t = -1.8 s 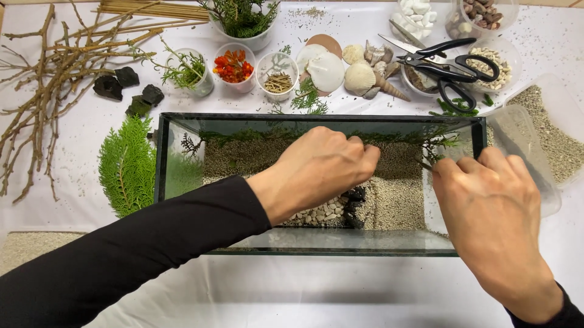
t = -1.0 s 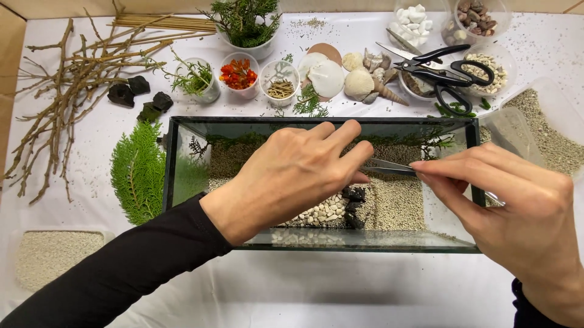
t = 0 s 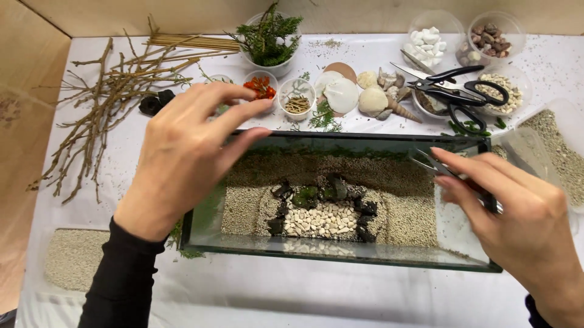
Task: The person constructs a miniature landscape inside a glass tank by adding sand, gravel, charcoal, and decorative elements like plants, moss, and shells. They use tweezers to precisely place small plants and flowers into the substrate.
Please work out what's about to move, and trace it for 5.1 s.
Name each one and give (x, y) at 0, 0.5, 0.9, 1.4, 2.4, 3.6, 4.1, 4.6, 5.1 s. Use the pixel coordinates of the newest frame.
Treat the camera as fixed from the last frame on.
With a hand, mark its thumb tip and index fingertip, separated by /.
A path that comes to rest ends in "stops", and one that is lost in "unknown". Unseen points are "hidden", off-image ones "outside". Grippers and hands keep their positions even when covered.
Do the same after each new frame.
metal tweezers: (449, 173) (431, 145) (362, 94) (313, 87) (259, 79) (243, 79) (243, 67) (277, 83) (304, 152)
orange flower sprig: hidden hidden hidden hidden hidden hidden (249, 89) (267, 111) (285, 174)
left hand: (269, 130)/(267, 101) (237, 144)/(230, 116) (233, 148)/(233, 126) (228, 144)/(231, 125) (224, 140)/(230, 126) (223, 139)/(230, 127) (222, 139)/(230, 127) (233, 143)/(227, 117) (269, 178)/(270, 164)
right hand: (439, 182)/(437, 150) (437, 154)/(434, 123) (370, 112)/(367, 93) (282, 72)/(279, 71) (272, 76)/(275, 73) (254, 89)/(253, 85) (246, 78)/(249, 77) (270, 107)/(272, 107) (294, 169)/(285, 161)

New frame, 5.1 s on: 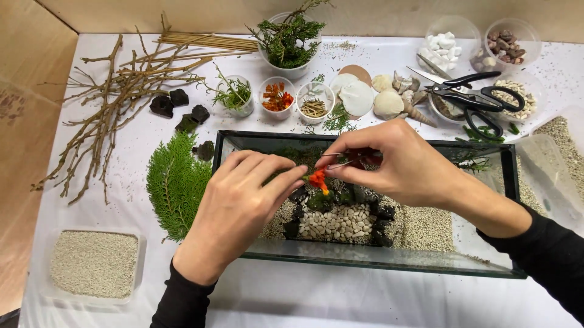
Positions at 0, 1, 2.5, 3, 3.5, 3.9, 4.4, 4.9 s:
metal tweezers: (349, 159) (391, 78) (323, 92) stops
black-handled cutting pliers: (462, 87) hidden (462, 90) (405, 184) (359, 198) (360, 194) stops
left hand: (300, 183)/(302, 169) (287, 186)/(303, 184) (282, 176)/(296, 168) (289, 169)/(287, 181) (283, 174)/(289, 189) (284, 175)/(293, 188) (288, 174)/(292, 192) (289, 175)/(294, 191)
right hand: (328, 174)/(318, 167) (386, 90)/(373, 73) (457, 113)/(451, 76) (389, 197)/(376, 169) (343, 205)/(343, 182) (345, 202)/(345, 180) stops

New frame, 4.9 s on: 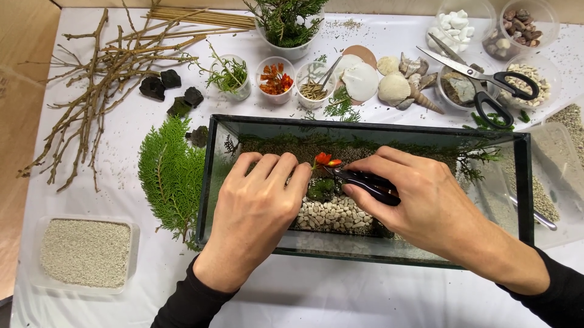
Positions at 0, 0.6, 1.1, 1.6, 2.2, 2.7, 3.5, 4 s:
orange flower sprig: (324, 159) (326, 161) (313, 156) (310, 157) (312, 158) (311, 157) (317, 157) (317, 155)
black-handled cutting pliers: (367, 183) (369, 184) (384, 179) (356, 180) (357, 182) (356, 180) (370, 185) (360, 184)
small orange flower bud: hidden hidden (349, 158) (334, 170) (336, 173) (337, 171) hidden hidden
left hand: (289, 164)/(294, 181) (287, 165)/(295, 182) (279, 160)/(282, 180) (270, 163)/(279, 180) (271, 165)/(282, 180) (274, 163)/(283, 181) (290, 158)/(288, 180) (300, 156)/(289, 183)
right hand: (349, 188)/(347, 168) (351, 189)/(352, 169) (362, 184)/(363, 166) (342, 187)/(354, 172) (343, 188)/(353, 174) (343, 185)/(339, 160) (350, 198)/(350, 173) (344, 195)/(342, 172)

